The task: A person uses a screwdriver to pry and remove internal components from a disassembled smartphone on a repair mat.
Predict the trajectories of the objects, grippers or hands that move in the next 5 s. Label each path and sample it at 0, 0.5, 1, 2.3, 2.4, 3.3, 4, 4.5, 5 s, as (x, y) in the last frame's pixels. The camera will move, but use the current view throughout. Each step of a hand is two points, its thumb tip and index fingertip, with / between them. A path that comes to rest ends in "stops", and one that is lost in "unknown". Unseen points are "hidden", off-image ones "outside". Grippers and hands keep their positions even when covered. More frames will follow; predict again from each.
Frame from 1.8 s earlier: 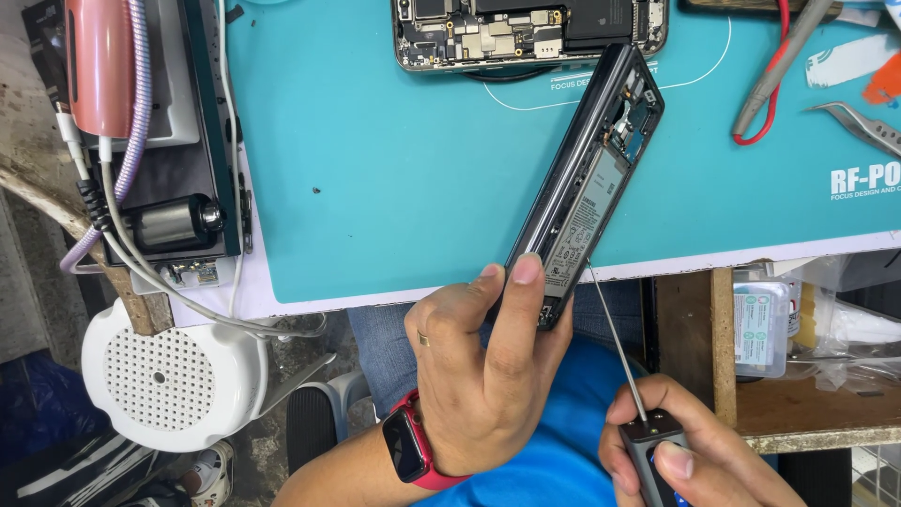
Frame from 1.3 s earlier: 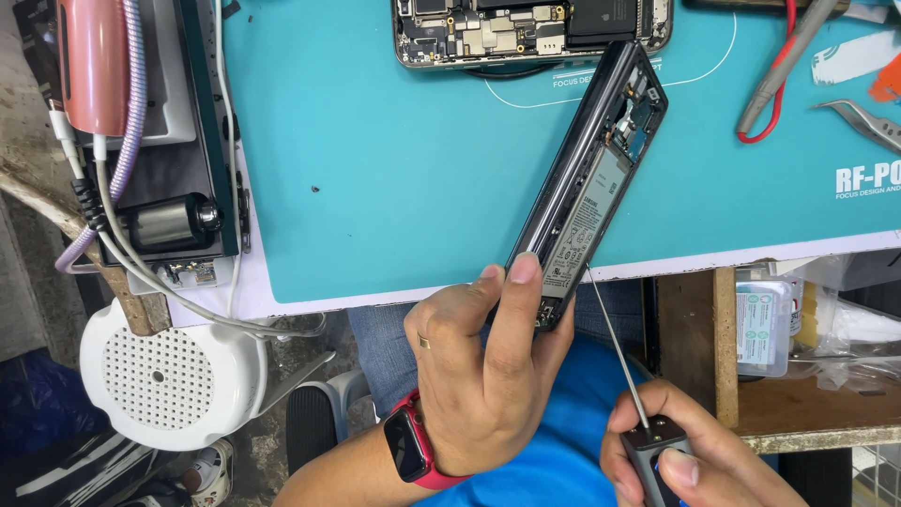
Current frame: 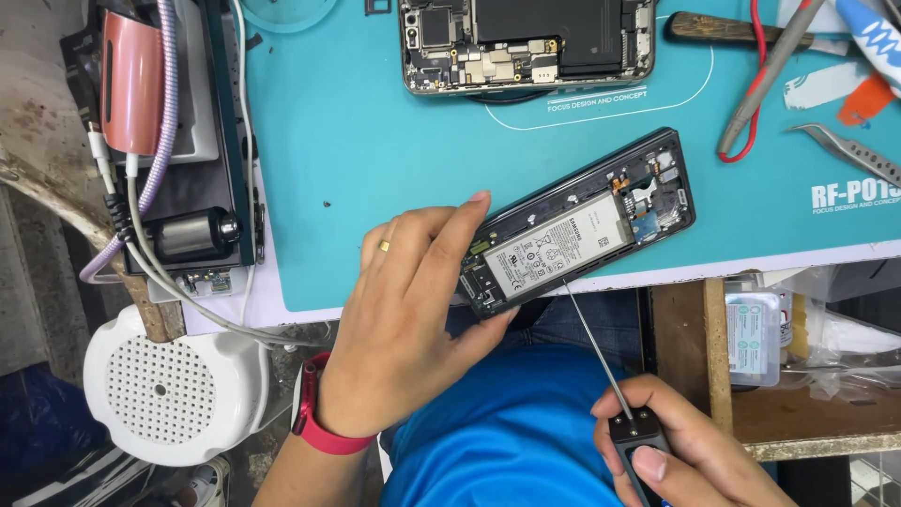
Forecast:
electric screwdriver with long metal shaft: (635, 425) (634, 427) (637, 425) (653, 419) (654, 418) (699, 414) (687, 414) (684, 416) (692, 410)
left hand: (512, 303)/(479, 199) (514, 303)/(489, 207) (512, 305)/(489, 209) (511, 311)/(489, 209) (511, 311)/(489, 209) (504, 305)/(486, 205) (503, 302)/(490, 214) stops
right hand: (638, 446)/(598, 421) (636, 446)/(599, 421) (638, 444)/(602, 420) (654, 432)/(612, 410) (653, 432)/(612, 411) (704, 434)/(657, 403) (689, 431)/(647, 406) (688, 431)/(643, 406) (696, 428)/(655, 409)

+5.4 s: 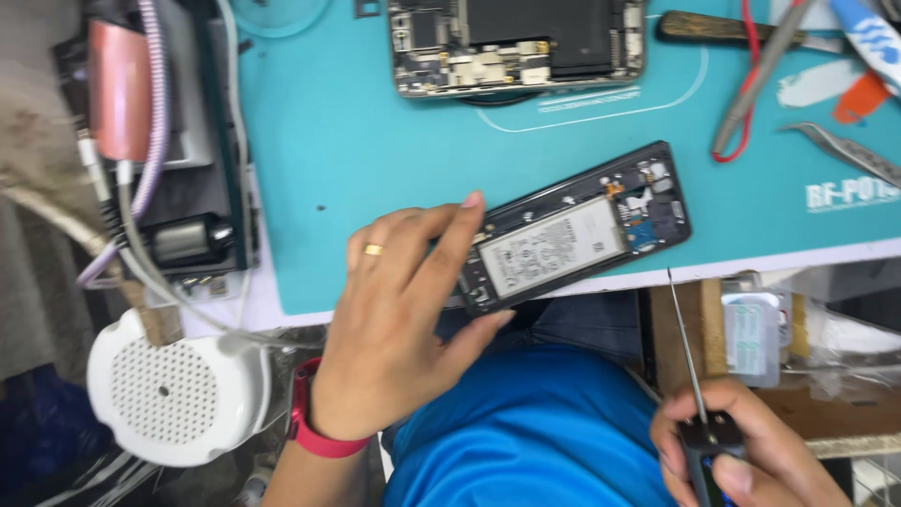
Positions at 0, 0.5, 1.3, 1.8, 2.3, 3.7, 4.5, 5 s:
opened black Samsung phone with white battery: (574, 230) (575, 225) (575, 225) (575, 225) (575, 225) (531, 258) stops
electric screwdriver with long metal shaft: (707, 430) hidden hidden hidden (831, 394) (769, 448) (735, 457) (726, 450)
left hand: (509, 310)/(476, 204) (530, 456)/(528, 449) (529, 505)/(495, 496) outside (482, 427)/(450, 453) (583, 424)/(580, 281) (595, 359)/(579, 288) (595, 354)/(579, 281)

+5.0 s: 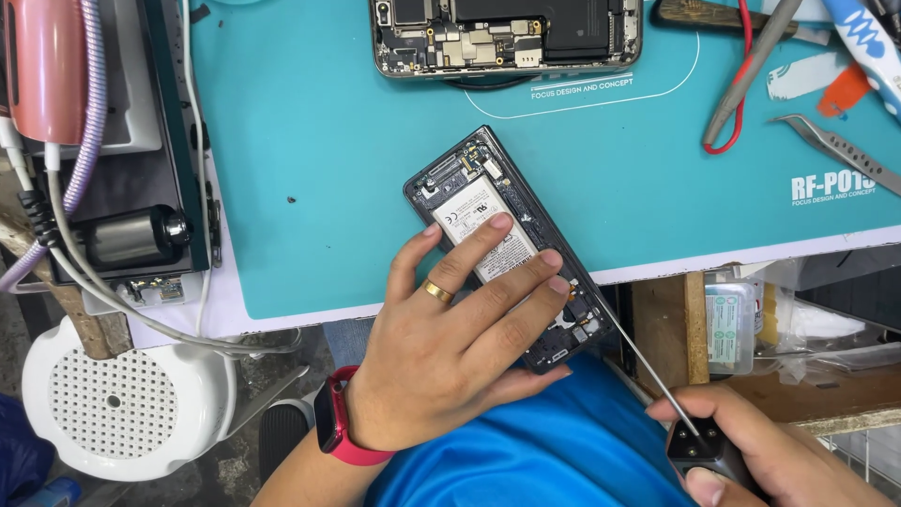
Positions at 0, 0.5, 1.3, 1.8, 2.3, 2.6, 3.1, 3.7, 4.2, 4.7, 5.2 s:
opened black Samsung phone with white battery: (507, 251) (508, 250) (503, 248) (501, 251) (528, 197) (531, 192) stops
electric screwdriver with long metal shaft: (697, 441) (693, 429) (704, 369) (638, 399) (624, 439) (592, 417) (588, 409) (591, 422) (593, 427) (591, 424) (595, 432)
left hand: (579, 359)/(561, 285) (579, 355)/(558, 291) (553, 374)/(465, 281) (531, 355)/(431, 266) (487, 305)/(458, 220) (484, 298)/(457, 207) (484, 292)/(461, 212) (489, 289)/(460, 235) (495, 287)/(452, 235) (496, 289)/(451, 234) (504, 291)/(449, 243)
right hand: (676, 448)/(654, 409) (678, 445)/(653, 401) (702, 402)/(648, 349) (648, 428)/(594, 385) (632, 477)/(584, 417) (588, 448)/(557, 397) (583, 440)/(554, 392) (587, 453)/(556, 409) (588, 455)/(557, 415) stops

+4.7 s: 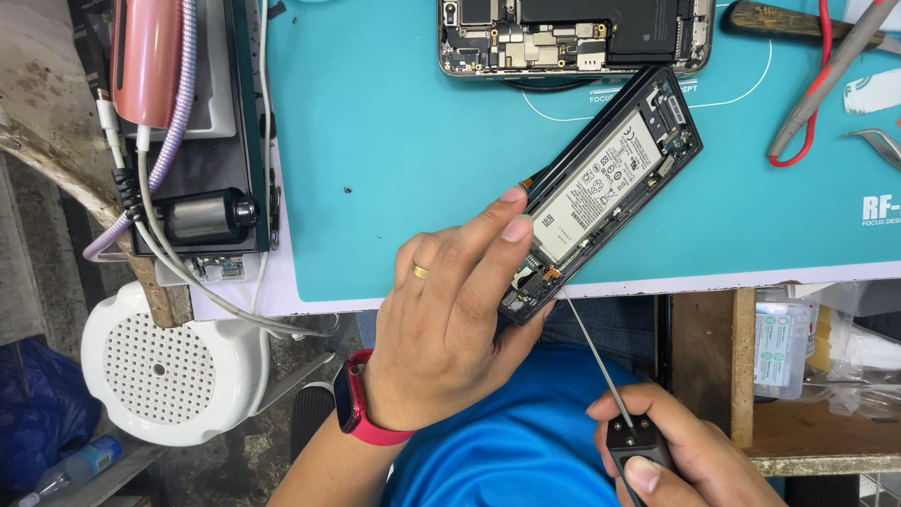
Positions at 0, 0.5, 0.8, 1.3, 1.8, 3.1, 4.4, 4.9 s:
opened black Samsung phone with white battery: (595, 193) (589, 193) (565, 199) (555, 204) (557, 204) (560, 204) (559, 190) (566, 194)
electric screwdriver with long metal shaft: (631, 432) (634, 440) (639, 446) (646, 444) (650, 450) (645, 448) (647, 413) (638, 413)
left hand: (549, 287)/(517, 229) (557, 290)/(513, 239) (576, 296)/(508, 262) (579, 300)/(514, 278) (582, 296)/(530, 290) (593, 294)/(549, 295) (545, 299)/(467, 254) (541, 304)/(475, 260)
right hand: (627, 462)/(594, 419) (630, 468)/(594, 425) (638, 477)/(599, 430) (644, 472)/(606, 432) (651, 475)/(607, 437) (660, 465)/(605, 442) (642, 439)/(611, 400) (634, 439)/(605, 403)

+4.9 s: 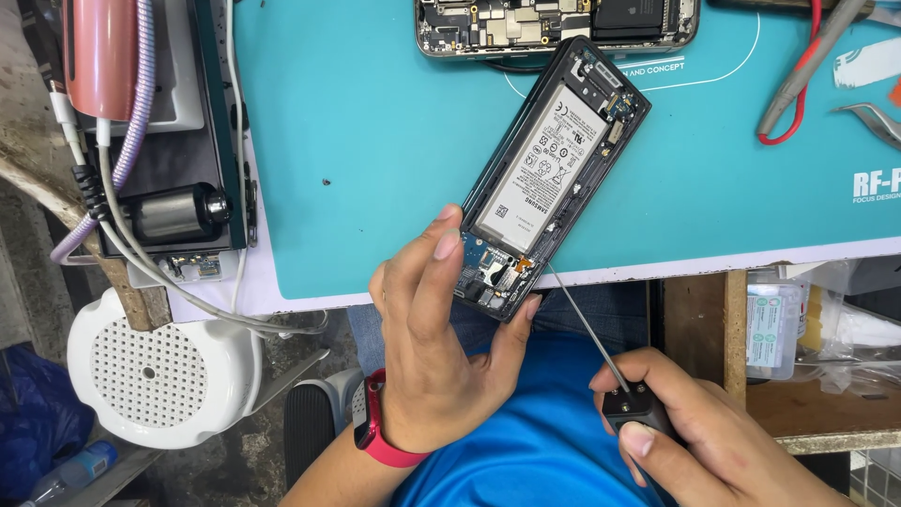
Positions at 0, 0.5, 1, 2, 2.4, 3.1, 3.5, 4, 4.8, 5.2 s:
opened black Samsung phone with white battery: (546, 179) (551, 180) (558, 176) (547, 174) (550, 173) (561, 182) (566, 184) stops
electric screwdriver with long metal shaft: (628, 400) (619, 418) (626, 443) (631, 437) (628, 435) (636, 415) stops
left hand: (525, 294)/(452, 250) (525, 291)/(453, 248) (544, 299)/(449, 248) (568, 298)/(454, 247) (570, 299)/(456, 248) (558, 297)/(451, 243) stops
right hand: (624, 427)/(595, 391) (613, 442)/(584, 414) (620, 466)/(593, 432) (623, 461)/(599, 424) (619, 456)/(597, 424) (635, 445)/(606, 403) (636, 435)/(606, 400) (638, 432)/(612, 400) (637, 443)/(608, 413) (636, 437)/(607, 409)

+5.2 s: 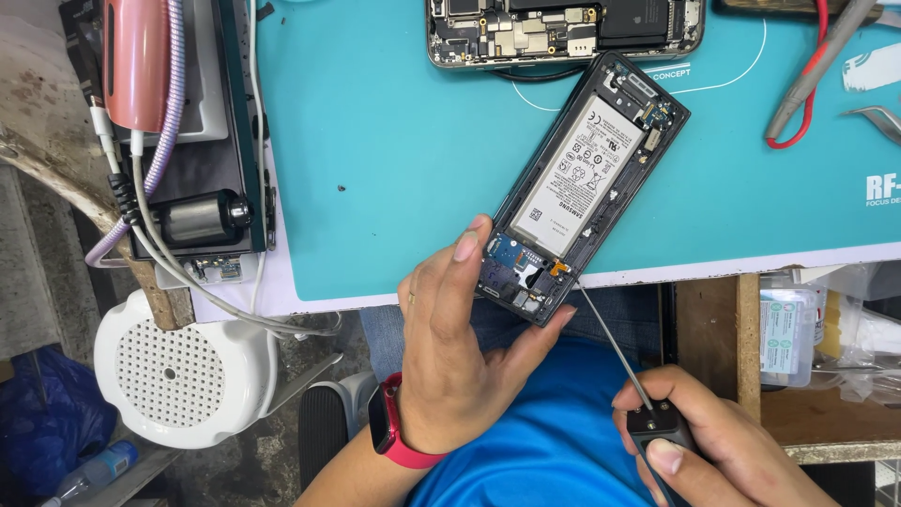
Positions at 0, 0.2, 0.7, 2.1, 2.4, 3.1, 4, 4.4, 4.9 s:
opened black Samsung phone with white battery: (581, 189) (583, 189) (586, 189) (612, 198) (612, 198) (612, 198) (615, 206) stops
electric screwdriver with long metal shaft: (652, 418) (651, 415) (663, 408) hidden (737, 444) (606, 417) (684, 431) (650, 441) (646, 438)
left hand: (563, 304)/(470, 253) (560, 307)/(469, 249) (551, 306)/(473, 242) (561, 461)/(527, 479) (473, 381)/(452, 392) (472, 319)/(441, 264) (547, 284)/(517, 183) (560, 286)/(510, 187) (562, 282)/(508, 188)
right hand: (648, 440)/(619, 413) (648, 438)/(618, 411) (662, 428)/(628, 400) unknown

